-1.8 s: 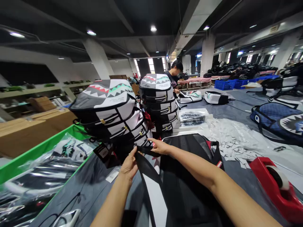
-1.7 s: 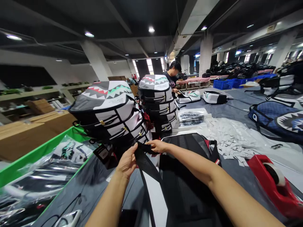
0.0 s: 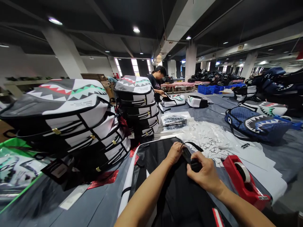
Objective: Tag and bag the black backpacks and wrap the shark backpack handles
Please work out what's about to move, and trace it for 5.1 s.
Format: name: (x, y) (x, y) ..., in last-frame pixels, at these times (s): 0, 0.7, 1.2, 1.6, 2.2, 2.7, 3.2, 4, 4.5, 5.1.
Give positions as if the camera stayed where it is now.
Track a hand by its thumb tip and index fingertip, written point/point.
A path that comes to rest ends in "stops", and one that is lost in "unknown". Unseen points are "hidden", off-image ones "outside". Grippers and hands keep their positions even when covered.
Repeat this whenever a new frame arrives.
black and white shark backpack: (166, 188) (166, 207) (170, 202) (166, 195) (170, 223) (170, 206) (171, 208) (170, 210) (171, 204) (173, 198)
left hand: (184, 149)/(186, 151) (180, 165)/(181, 169) (148, 170)/(149, 173) (152, 151)/(149, 143) (152, 167)/(150, 164) (173, 165)/(166, 153) (172, 166)/(167, 152) (173, 166)/(166, 153) (173, 167)/(166, 153) (171, 158)/(164, 149)
right hand: (189, 163)/(192, 163) (177, 132)/(180, 129) (166, 147)/(168, 137) (167, 149)/(166, 140) (171, 162)/(168, 157) (170, 155)/(166, 151) (172, 153)/(172, 145) (170, 151)/(169, 149) (174, 151)/(171, 150) (169, 151)/(166, 146)

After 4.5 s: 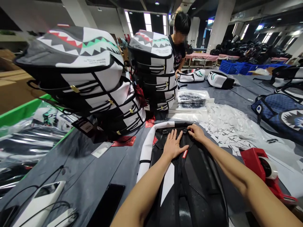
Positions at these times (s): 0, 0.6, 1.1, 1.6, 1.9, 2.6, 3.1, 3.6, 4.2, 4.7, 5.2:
black and white shark backpack: (182, 175) (185, 172) (179, 161) (181, 167) (180, 161) (185, 185) (187, 178) (182, 166) (183, 165) (184, 167) (187, 198)
clear plastic bag: hidden hidden hidden hidden hidden hidden hidden (192, 103) (191, 104) (198, 104) (201, 124)
left hand: (188, 146)/(182, 131) (187, 138)/(180, 127) (198, 188)/(190, 183) (187, 180)/(187, 174) (180, 161)/(178, 147) (183, 188)/(179, 163) (186, 148)/(180, 136) (182, 148)/(181, 136) (183, 148)/(181, 135) (184, 146)/(182, 136) (165, 136)/(168, 132)
right hand: (190, 131)/(187, 130) (186, 131)/(183, 125) (177, 153)/(175, 152) (180, 156)/(175, 155) outside/(182, 225) (181, 174)/(175, 173) (185, 127)/(182, 123) (188, 116)/(188, 116) (194, 102)/(193, 104) (191, 92)/(192, 95) (187, 141)/(187, 137)

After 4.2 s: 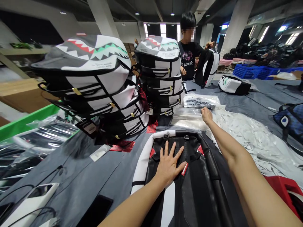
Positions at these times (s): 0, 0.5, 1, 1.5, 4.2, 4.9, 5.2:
black and white shark backpack: (182, 184) (183, 188) outside outside outside (177, 165) (176, 162)
clear plastic bag: (198, 110) (203, 112) (206, 137) (203, 136) outside (176, 177) (174, 180)
left hand: (184, 162)/(183, 147) (185, 161)/(183, 148) (161, 149)/(165, 144) (154, 149)/(156, 151) unknown
right hand: (201, 109)/(200, 111) (194, 99)/(196, 102) (188, 157)/(188, 152) (213, 151)/(209, 147) outside (227, 198)/(225, 197) outside/(224, 223)

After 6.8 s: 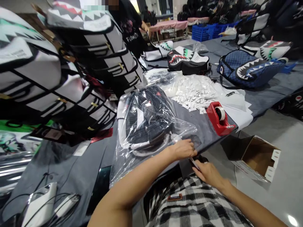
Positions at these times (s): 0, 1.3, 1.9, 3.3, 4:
left hand: (191, 153)/(192, 156) (187, 132)/(189, 128) (111, 183)/(113, 188) (112, 176)/(122, 180) (113, 179)/(116, 178)
right hand: (194, 167)/(193, 167) (203, 133)/(202, 133) (205, 138)/(209, 139) (195, 133)/(200, 137) (194, 134)/(198, 139)

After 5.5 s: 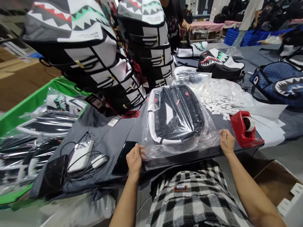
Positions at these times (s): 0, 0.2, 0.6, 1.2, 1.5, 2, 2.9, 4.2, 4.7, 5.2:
left hand: (136, 143)/(143, 147) (167, 144)/(161, 137) (180, 145)/(178, 147) (179, 138)/(177, 144) (179, 138)/(177, 144) (179, 138)/(176, 143) (179, 138)/(178, 142) (160, 140)/(158, 143) stops
right hand: (223, 128)/(219, 133) (225, 129)/(220, 134) (226, 129)/(221, 134) (223, 129)/(224, 135) (265, 136)/(266, 141) (255, 131)/(257, 138) (186, 140)/(192, 136) (257, 132)/(260, 137) (259, 133)/(263, 138) (225, 140)/(230, 149)

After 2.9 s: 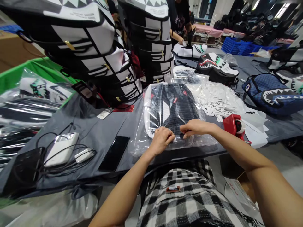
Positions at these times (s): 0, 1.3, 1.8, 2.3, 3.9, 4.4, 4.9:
clear plastic bag: (171, 119) (175, 118) (175, 118) (175, 118) hidden hidden outside
left hand: (175, 135)/(173, 140) (155, 137)/(153, 139) stops
right hand: (182, 138)/(188, 134) (246, 135)/(249, 140) (248, 136)/(251, 141) (219, 140)/(222, 149) unknown

